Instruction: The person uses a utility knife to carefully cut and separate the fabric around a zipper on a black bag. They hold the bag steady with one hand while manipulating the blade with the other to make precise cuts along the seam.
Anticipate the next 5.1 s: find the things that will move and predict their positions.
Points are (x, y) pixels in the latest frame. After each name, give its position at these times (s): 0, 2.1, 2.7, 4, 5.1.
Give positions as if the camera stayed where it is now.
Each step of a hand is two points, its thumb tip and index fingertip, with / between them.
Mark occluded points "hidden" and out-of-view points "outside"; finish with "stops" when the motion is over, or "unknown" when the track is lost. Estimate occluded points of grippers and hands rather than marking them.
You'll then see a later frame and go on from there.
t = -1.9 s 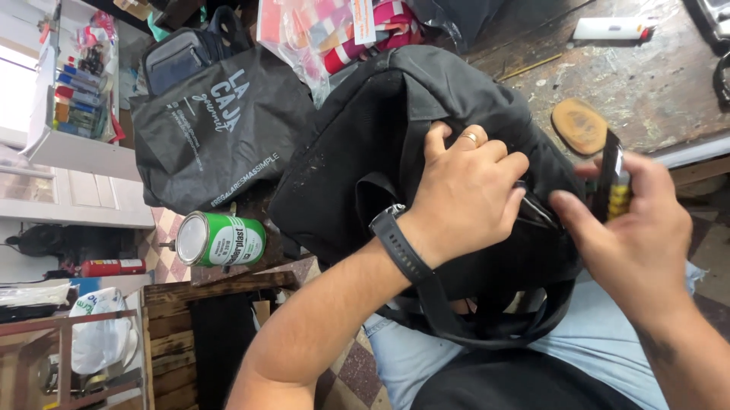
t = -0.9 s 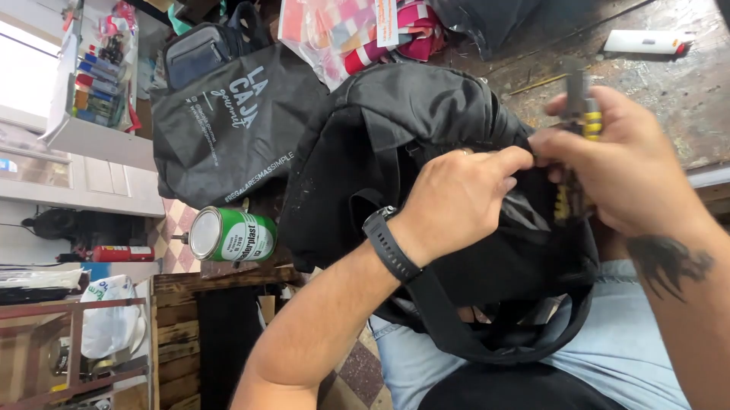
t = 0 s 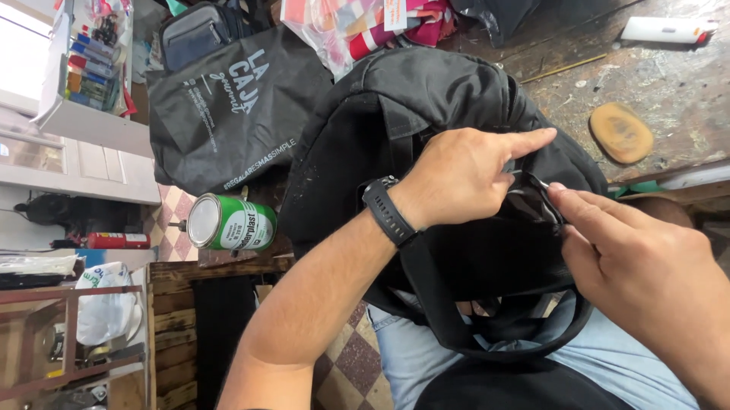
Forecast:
black zippered bag: (445, 188) (402, 209) stops
yellow and black utility knife: (559, 205) hidden (490, 119) stops
left hand: (501, 175)/(556, 133) (431, 109)/(439, 76) (537, 210)/(544, 169) (348, 317)/(353, 283) (337, 236)/(347, 222)
right hand: (582, 229)/(556, 192) (633, 45)/(641, 17) (417, 325)/(357, 270) (437, 388)/(422, 315) (431, 363)/(448, 327)

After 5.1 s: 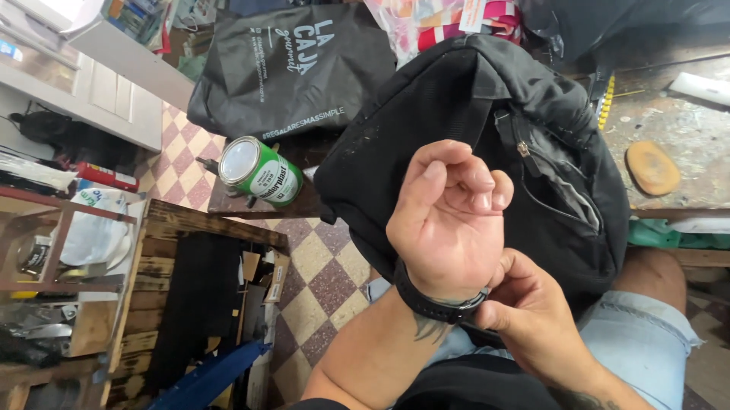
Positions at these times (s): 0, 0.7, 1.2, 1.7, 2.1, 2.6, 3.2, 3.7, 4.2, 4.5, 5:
left hand: (440, 170)/(463, 155) (429, 193)/(460, 182) (449, 231)/(493, 218) (448, 236)/(493, 224) (458, 247)/(493, 228) (497, 276)/(527, 244) (412, 172)/(467, 167) (430, 148)/(477, 142) (435, 140)/(483, 138) (448, 129)/(490, 127) (492, 171)/(530, 165)
right hand: (480, 314)/(491, 292) (475, 301)/(475, 279) (467, 310)/(490, 299) (469, 320)/(470, 279) (468, 306)/(470, 274) (479, 294)/(481, 291) (482, 299)/(474, 276) (487, 276)/(470, 272) (486, 286)/(492, 262) (499, 289)/(501, 270) (482, 282)/(484, 253)

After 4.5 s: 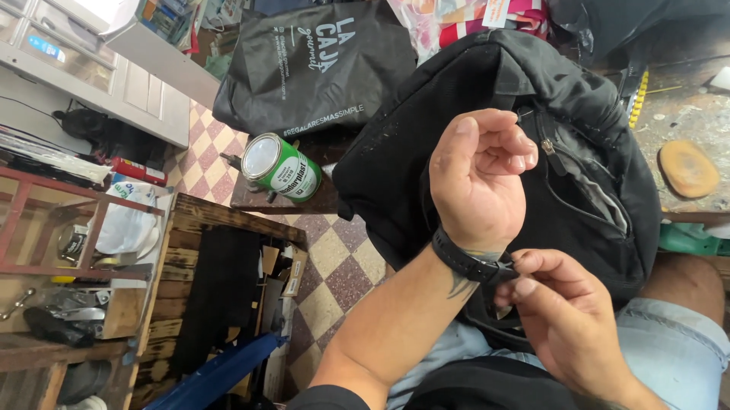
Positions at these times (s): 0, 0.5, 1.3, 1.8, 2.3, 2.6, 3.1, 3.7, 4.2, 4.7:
black zippered bag: (502, 171) (502, 171) (502, 171) (502, 171) (502, 171) (512, 168) (516, 157) (509, 170) stops
yellow and black utility knife: (634, 97) (634, 97) (634, 97) (634, 97) (634, 97) (634, 97) (702, 62) (704, 282) (683, 277) (693, 259)
left hand: (469, 124)/(512, 122) (513, 166)/(554, 160) (600, 221)/(634, 214) (666, 222)/(644, 223) (624, 242)/(624, 240) (617, 203)/(615, 200) (624, 183)/(620, 171) (624, 174)/(644, 177) (614, 185)/(655, 174) (627, 180)/(663, 162)
right hand: (518, 289)/(521, 269) (500, 281)/(503, 252) (489, 290)/(500, 266) (534, 295)/(536, 294) (499, 296)/(486, 219) (663, 61)/(696, 63) (677, 70)/(706, 71) (708, 279)/(709, 237) (680, 277)/(698, 231) (689, 271)/(711, 230)

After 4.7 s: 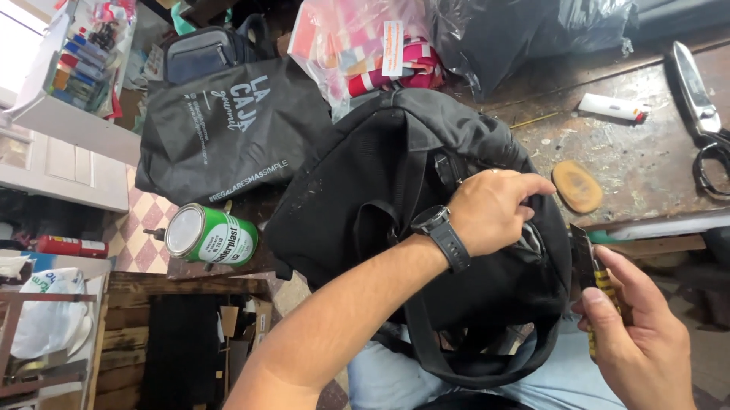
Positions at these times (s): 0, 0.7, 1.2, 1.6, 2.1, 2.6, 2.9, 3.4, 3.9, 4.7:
yellow and black utility knife: (591, 285) (577, 284) (560, 271) (552, 265) (543, 262) (547, 265) (542, 263) (542, 268) stops
left hand: (528, 211)/(552, 192) (506, 219)/(551, 188) (506, 219)/(550, 191) (506, 221)/(550, 190) (501, 223)/(553, 182) stops
right hand: (592, 293)/(602, 251) (575, 296)/(575, 257) (562, 283)/(555, 246) (562, 281)/(552, 245) (556, 279)/(541, 247) (558, 284)/(546, 249) (559, 280)/(542, 245) (557, 289)/(543, 253) stops

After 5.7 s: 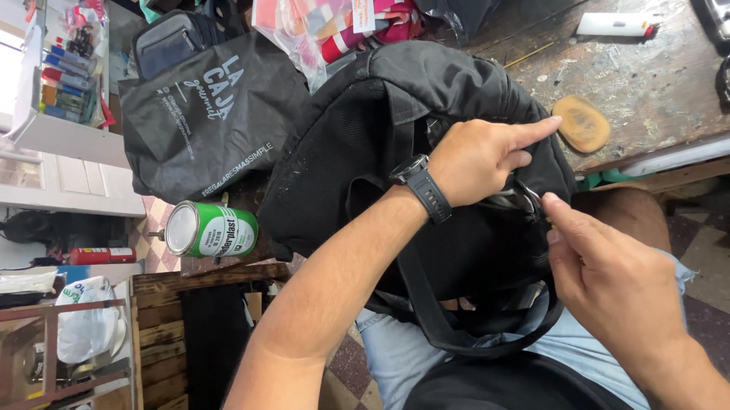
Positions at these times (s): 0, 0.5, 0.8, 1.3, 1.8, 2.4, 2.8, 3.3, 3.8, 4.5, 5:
black zippered bag: (419, 182) (418, 179) (419, 180) (418, 178) (417, 177) (417, 177) (421, 181) (422, 176) (408, 173) (402, 175) (400, 169)
yellow and black utility knife: (549, 218) (542, 210) (559, 213) (543, 206) (554, 213) (568, 224) (627, 177) (589, 100) (610, 226) (544, 197) (530, 188)
left hand: (525, 155)/(558, 121) (536, 153)/(560, 123) (543, 150)/(559, 115) (541, 149)/(559, 118) (545, 145)/(559, 114) (549, 146)/(557, 117) (529, 191)/(590, 168) (490, 153)/(520, 104) (517, 157)/(531, 147) (495, 167)/(547, 125) (491, 169)/(547, 126)
right hand: (566, 239)/(549, 199) (560, 228)/(542, 193) (580, 232)/(566, 193) (563, 235)/(550, 191) (576, 231)/(560, 194) (584, 247)/(575, 201) (568, 189)/(606, 171) (527, 122)/(562, 98) (622, 218)/(620, 177) (565, 212)/(543, 179) (554, 204)/(530, 175)

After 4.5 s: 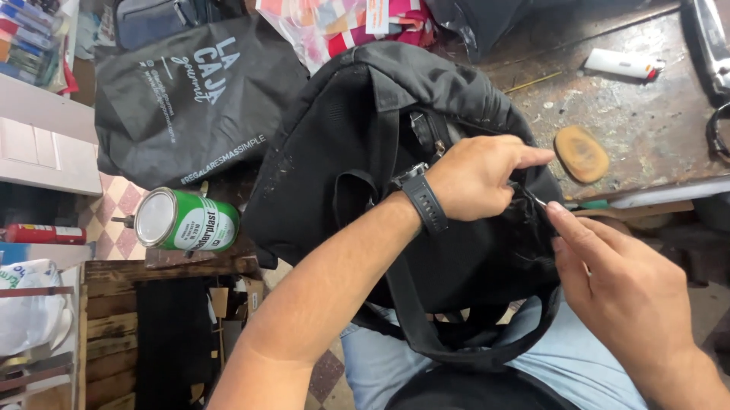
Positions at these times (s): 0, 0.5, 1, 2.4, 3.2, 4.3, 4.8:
black zippered bag: (405, 184) (403, 178) (407, 184) (405, 185) (405, 183) (396, 195) (396, 206)
yellow and black utility knife: (550, 222) (535, 211) (540, 233) (529, 215) (552, 233) (591, 286) (570, 285)
left hand: (500, 187)/(554, 152) (496, 188)/(554, 153) (490, 189)/(553, 152) (488, 193)/(547, 154) (487, 195)/(550, 145) (509, 185)/(549, 158) (524, 190)/(544, 182)
right hand: (567, 239)/(552, 205) (556, 230)/(536, 199) (556, 247)/(547, 216) (545, 237)/(529, 204) (553, 240)/(547, 208) (583, 292)/(591, 251) (554, 295)/(579, 246)

